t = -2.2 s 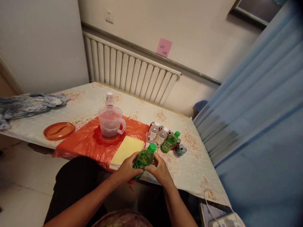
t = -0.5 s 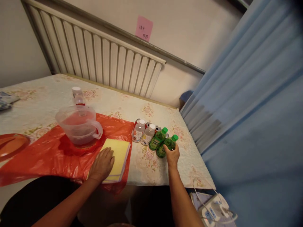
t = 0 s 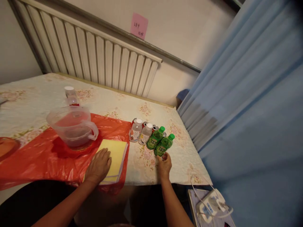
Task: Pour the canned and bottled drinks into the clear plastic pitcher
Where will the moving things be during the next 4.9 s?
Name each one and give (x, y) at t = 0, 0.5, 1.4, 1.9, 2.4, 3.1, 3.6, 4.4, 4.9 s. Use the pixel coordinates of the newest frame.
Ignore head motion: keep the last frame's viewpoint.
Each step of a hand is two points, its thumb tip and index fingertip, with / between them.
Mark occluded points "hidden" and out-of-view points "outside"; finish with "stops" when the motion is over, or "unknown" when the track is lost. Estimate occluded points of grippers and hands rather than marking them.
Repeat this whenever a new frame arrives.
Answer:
right hand: (160, 155)/(165, 151) (159, 155)/(163, 152) (159, 155)/(163, 152) (159, 155)/(163, 153) (159, 156)/(163, 153) (159, 156)/(163, 154) (159, 156)/(162, 154) (131, 142)/(133, 139) (75, 99)/(71, 92)

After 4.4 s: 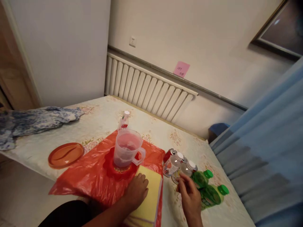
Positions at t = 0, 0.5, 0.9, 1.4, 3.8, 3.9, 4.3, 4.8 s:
clear bottle with red and white label: (124, 124) (124, 124) (122, 125) (140, 126) (154, 185) stops
white bottle cap: (127, 113) (127, 113) (126, 116) (150, 118) hidden hidden hidden hidden
left hand: (146, 188)/(146, 187) (146, 191)/(145, 187) (146, 191)/(146, 189) (146, 189)/(147, 186) (139, 204)/(145, 177) (139, 205)/(145, 176) (137, 207)/(143, 178) (135, 206)/(142, 177)
right hand: (180, 180)/(180, 175) (135, 122)/(133, 115) (125, 119)/(122, 114) (148, 120)/(146, 116) unknown

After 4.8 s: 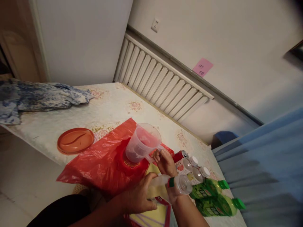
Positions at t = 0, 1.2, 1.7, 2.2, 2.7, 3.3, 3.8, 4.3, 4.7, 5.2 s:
clear bottle with red and white label: (166, 187) (169, 177) (169, 175) (168, 176) stops
clear plastic pitcher: (143, 144) (247, 180) (255, 210) (242, 204) (239, 201) (236, 199) (236, 197) stops
left hand: (152, 207)/(158, 177) (161, 191)/(163, 169) (162, 188)/(163, 169) (160, 188)/(163, 170) (160, 190)/(163, 172) stops
right hand: (163, 147)/(159, 157) outside (300, 197)/outside (272, 186)/(280, 203) (259, 180)/(274, 197) (253, 177)/(268, 192) (249, 175)/(268, 190) (246, 174)/(259, 188) (246, 173)/(260, 187) (246, 174)/(257, 186)

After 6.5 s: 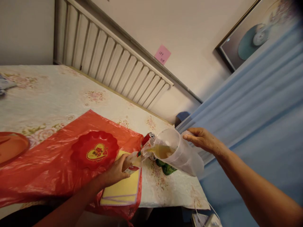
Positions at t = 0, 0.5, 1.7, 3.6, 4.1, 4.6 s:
clear plastic pitcher: (177, 153) (177, 152) (169, 150) (104, 135) stops
right hand: (182, 136)/(189, 142) (181, 136)/(188, 142) (191, 132)/(195, 146) (130, 164)/(130, 159) unknown

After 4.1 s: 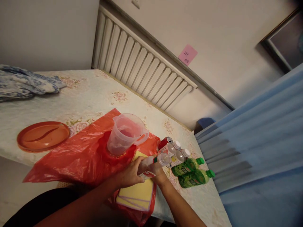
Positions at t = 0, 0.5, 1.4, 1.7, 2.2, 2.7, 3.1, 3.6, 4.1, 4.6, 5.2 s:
clear bottle with red and white label: (151, 166) (153, 164) (154, 164) (153, 164) (154, 166) (181, 178) (213, 197) (213, 195) (211, 191) (209, 190) (208, 191)
white bottle cap: hidden (176, 150) (170, 157) (169, 158) (170, 158) (203, 171) (240, 194) (235, 191) (229, 187) (225, 185) (226, 186)
left hand: (142, 180)/(146, 162) (144, 177)/(148, 160) (144, 178)/(149, 161) (144, 178)/(149, 160) (145, 178)/(150, 161) (149, 174)/(151, 159) (142, 165)/(144, 163) (142, 166)/(142, 167) stops

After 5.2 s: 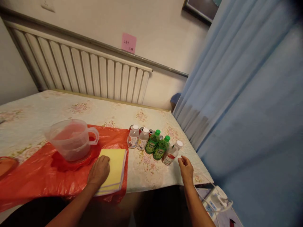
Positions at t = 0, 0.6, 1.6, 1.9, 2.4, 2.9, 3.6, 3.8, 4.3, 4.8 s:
clear bottle with red and white label: (171, 154) (171, 154) (171, 154) (171, 154) (171, 154) (171, 154) (172, 154) (170, 159) (134, 177) (98, 156)
white bottle cap: (179, 144) (179, 144) (179, 144) (179, 144) (179, 144) (179, 144) (179, 145) (176, 146) (125, 165) (17, 172)
left hand: (107, 163)/(109, 161) (107, 163)/(110, 162) (106, 171)/(103, 152) (106, 172)/(103, 153) (107, 173)/(104, 154) (110, 172)/(109, 156) (124, 184)/(127, 180) (128, 182)/(130, 178) (132, 167)/(137, 151) (51, 166)/(56, 154)
right hand: (179, 158)/(180, 156) (154, 177)/(152, 180) (124, 166)/(127, 147) (124, 167)/(127, 148) (126, 168)/(127, 149) (134, 171)/(136, 156) (168, 157)/(173, 151) (168, 161)/(172, 155) (134, 184)/(135, 165) (102, 163)/(103, 150)

